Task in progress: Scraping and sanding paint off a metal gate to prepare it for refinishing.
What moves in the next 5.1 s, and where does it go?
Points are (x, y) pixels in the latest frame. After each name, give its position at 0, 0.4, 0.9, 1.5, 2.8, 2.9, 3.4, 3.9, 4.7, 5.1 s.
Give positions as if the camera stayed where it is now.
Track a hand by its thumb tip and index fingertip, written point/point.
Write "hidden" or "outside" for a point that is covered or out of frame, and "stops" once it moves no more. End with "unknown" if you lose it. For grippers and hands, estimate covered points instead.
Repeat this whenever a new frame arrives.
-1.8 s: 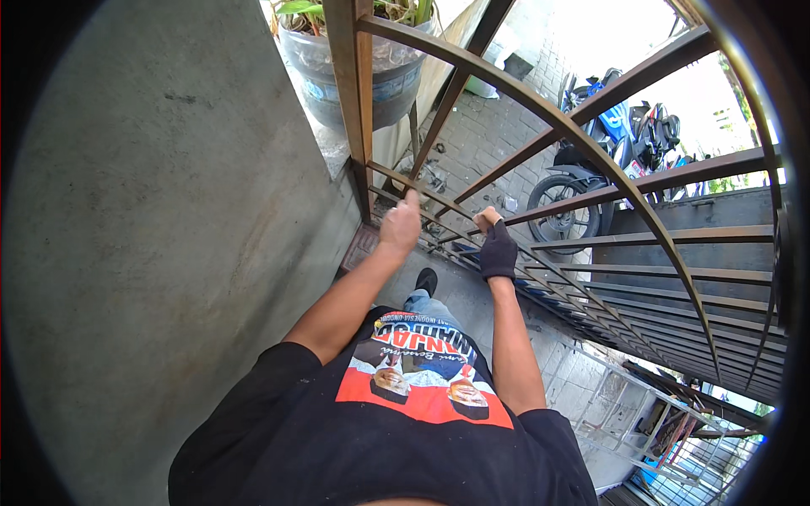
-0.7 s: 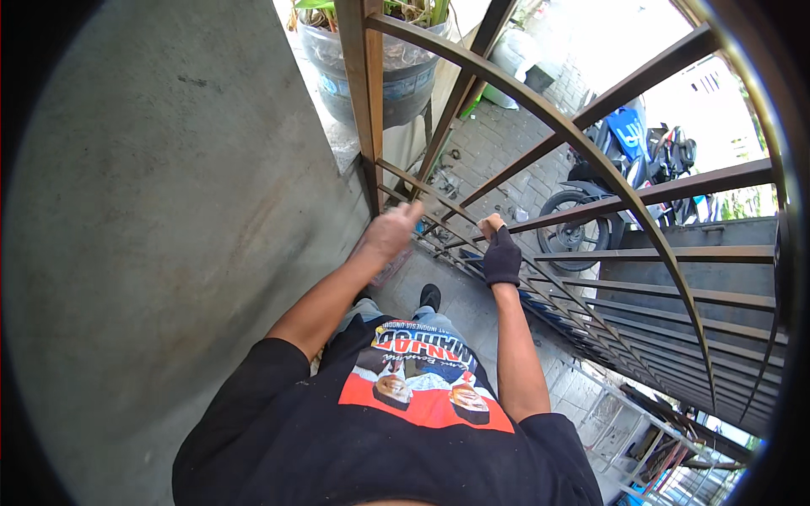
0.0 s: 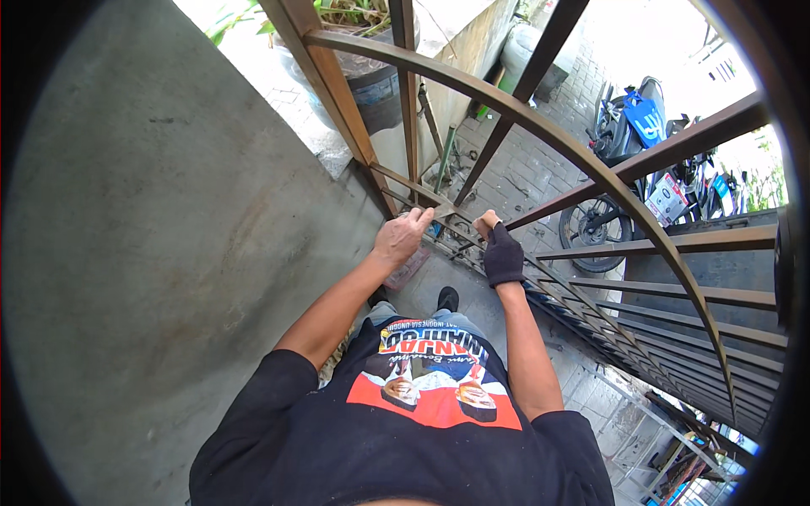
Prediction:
metal paint scraper with wooden handle: (437, 214) (443, 219) (448, 221) (414, 207) (327, 249) (338, 242) (342, 241) (350, 224) (349, 230) (356, 228)
folded piece of brown sandpaper: (486, 223) (489, 222) (488, 223) (485, 221) (489, 168) (486, 175) (479, 156) (476, 180) (476, 192) (482, 180)
left hand: (412, 224)/(422, 208) (421, 226)/(430, 213) (428, 231)/(434, 224) (413, 224)/(419, 211) (329, 255)/(330, 268) (336, 252)/(335, 264) (341, 249)/(338, 262) (348, 230)/(342, 242) stops
right hand: (489, 232)/(487, 218) (492, 230)/(490, 218) (493, 230)/(489, 219) (491, 231)/(488, 216) (469, 191)/(484, 175) (466, 197)/(482, 177) (463, 191)/(488, 158) (455, 198)/(486, 168) (458, 204)/(487, 181) (464, 194)/(490, 165)

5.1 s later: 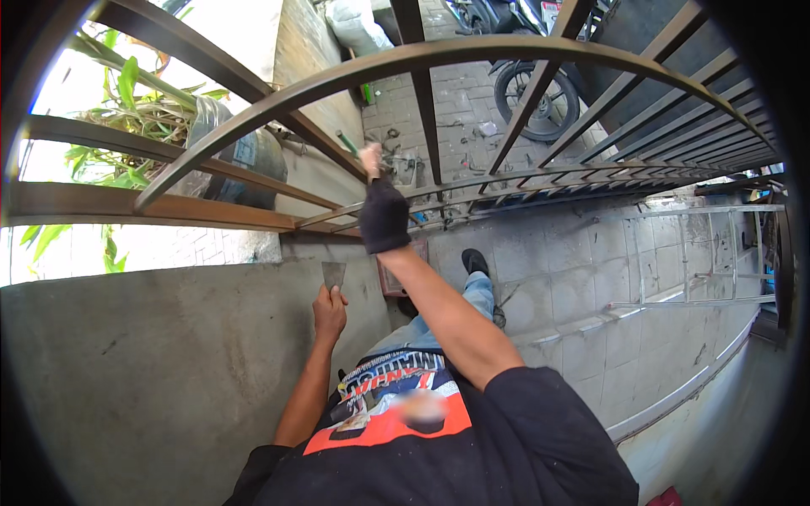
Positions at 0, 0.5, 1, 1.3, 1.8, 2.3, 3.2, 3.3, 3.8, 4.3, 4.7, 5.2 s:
metal paint scraper with wooden handle: (333, 280) (338, 283) (335, 285) (340, 287) (354, 284) (347, 304) (351, 294) (352, 294) (347, 292) (345, 307) (372, 284) (394, 272)
folded piece of brown sandpaper: (371, 161) (315, 135) (352, 122) (362, 108) (325, 85) (335, 123) (373, 173) (382, 178) (333, 159) (390, 192) (383, 204) (405, 231)
left hand: (334, 287)/(338, 299) (338, 287)/(343, 295) (338, 288)/(348, 296) (343, 289)/(354, 296) (356, 289)/(363, 287) (352, 305)/(357, 303) (357, 296)/(364, 299) (360, 298)/(365, 298) (360, 296)/(360, 292) (359, 304)/(359, 304) (384, 289)/(387, 285) (391, 275)/(401, 257)
right hand: (370, 185)/(363, 144) (330, 164)/(318, 118) (357, 162)/(346, 136) (358, 149)/(360, 152) (341, 119)/(328, 100) (373, 123)/(341, 136) (388, 184)/(378, 177) (391, 184)/(380, 175) (356, 155)/(315, 149) (413, 172)/(378, 170) (392, 192)/(367, 190) (416, 232)/(396, 230)

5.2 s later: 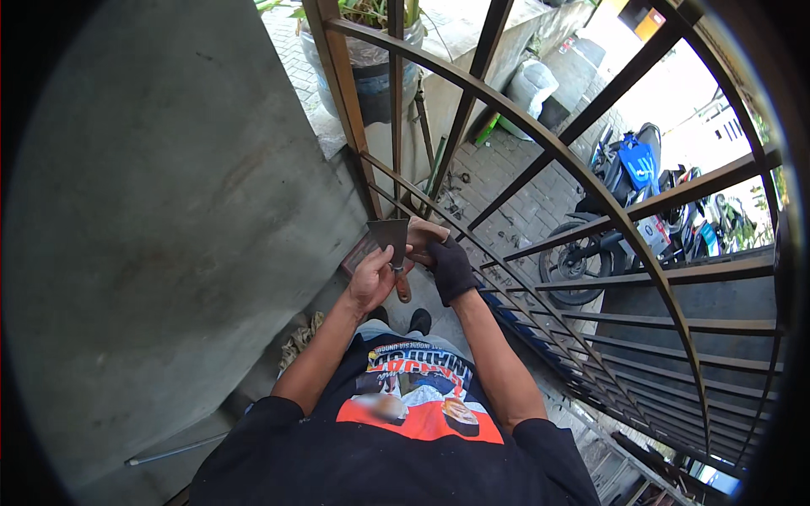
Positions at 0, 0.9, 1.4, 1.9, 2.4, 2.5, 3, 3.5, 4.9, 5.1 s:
metal paint scraper with wooden handle: (392, 248) (446, 239) (465, 258) (460, 215) hidden hidden hidden hidden hidden hidden
folded piece of brown sandpaper: (427, 235) (447, 236) (419, 146) (434, 107) (423, 136) (428, 101) (434, 119) (463, 120) (444, 151) (433, 175)
left hand: (389, 247)/(407, 245) (449, 254)/(451, 242) (423, 153)/(376, 129) (447, 121)/(433, 98) (445, 156)/(434, 130) (449, 141)/(436, 111) (450, 159)/(438, 116) (478, 153)/(457, 107) (491, 154)/(433, 157) (473, 169)/(428, 171)
right hand: (431, 243)/(422, 229) (436, 267)/(442, 255) (466, 277)/(459, 269) (452, 246)/(452, 236) (417, 207)/(439, 173) (421, 204)/(444, 170) (424, 215)/(428, 203) (455, 221)/(455, 206) unknown

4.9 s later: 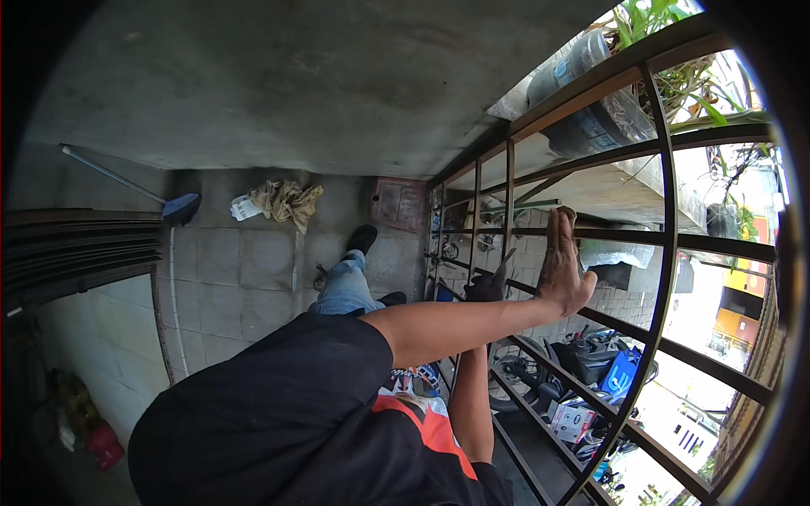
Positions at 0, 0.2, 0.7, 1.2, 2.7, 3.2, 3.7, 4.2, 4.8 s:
metal paint scraper with wooden handle: hidden hidden (496, 277) (489, 277) (478, 284) (477, 291) (476, 300) (475, 309) (490, 253)
folded piece of brown sandpaper: (566, 218) (533, 218) (539, 230) (547, 222) (566, 232) (545, 237) (528, 239) (517, 232) (502, 214)
left hand: (587, 261)/(554, 211) (561, 251)/(533, 210) (550, 271)/(531, 225) (538, 259)/(534, 208) (551, 276)/(556, 226) (528, 265)/(533, 219) (524, 263)/(514, 222) (514, 234)/(520, 223) (490, 219)/(514, 212)

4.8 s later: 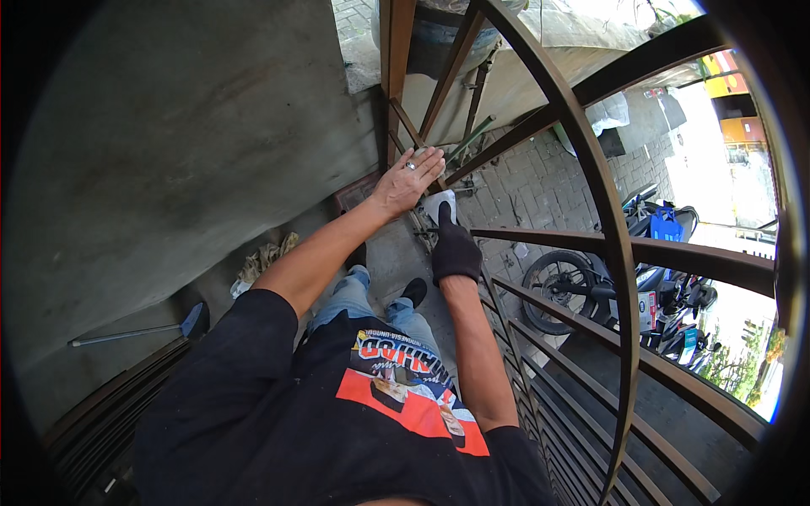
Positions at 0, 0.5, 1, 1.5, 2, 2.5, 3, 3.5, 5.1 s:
metal paint scraper with wooden handle: (440, 210) (449, 223) (448, 207) (447, 208) (455, 237) (454, 252) (453, 252) (452, 247) (551, 255)
folded piece of brown sandpaper: (430, 167) (409, 150) (434, 162) (421, 155) (428, 157) (418, 150) (434, 174) (419, 148) (528, 212)
left hand: (422, 179)/(439, 158) (418, 175)/(436, 157) (426, 181)/(445, 164) (419, 175)/(443, 158) (415, 171)/(433, 156) (415, 173)/(430, 157) (426, 188)/(442, 173) (413, 171)/(431, 152) (499, 227)/(524, 217)
right hand: (449, 239)/(448, 210) (459, 244)/(459, 219) (452, 231)/(457, 209) (455, 237)/(461, 210) (455, 262)/(465, 235) (447, 278)/(470, 250) (453, 278)/(471, 248) (452, 273)/(469, 244) (522, 268)/(565, 251)

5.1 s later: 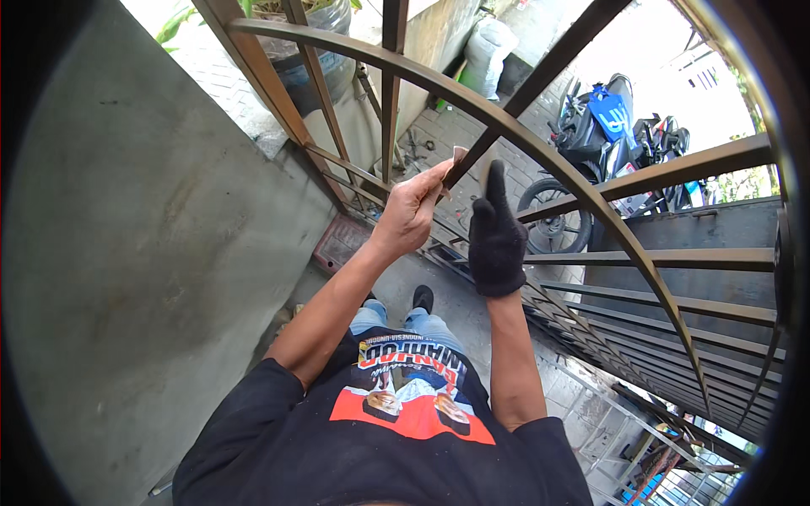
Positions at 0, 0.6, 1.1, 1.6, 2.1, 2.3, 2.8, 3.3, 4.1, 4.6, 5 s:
metal paint scraper with wooden handle: (490, 180) (443, 165) (442, 159) (439, 157) (445, 154) (448, 143) (471, 165) (473, 127) (515, 192) (509, 125) (568, 50)
folded piece of brown sandpaper: (454, 161) (420, 136) (427, 132) (444, 132) (447, 124) (465, 117) (465, 133) (459, 133) (486, 114) (478, 104) (481, 114)
left hand: (439, 188)/(455, 167) (412, 176)/(424, 139) (395, 156)/(416, 116) (386, 134)/(439, 107) (364, 133)/(441, 105) (360, 127)/(455, 96) (375, 147)/(454, 113) (368, 144)/(443, 108) (377, 127)/(451, 108) (399, 122)/(472, 107) (400, 121)/(467, 104)
right hand: (474, 206)/(499, 168) (444, 198)/(470, 154) (442, 189)/(468, 147) (439, 192)/(462, 151) (443, 187)/(475, 146) (447, 170)/(476, 123) (449, 188)/(478, 154) (461, 163)/(480, 130) (507, 253)/(545, 193) (501, 186)/(518, 139) (538, 138)/(573, 62)

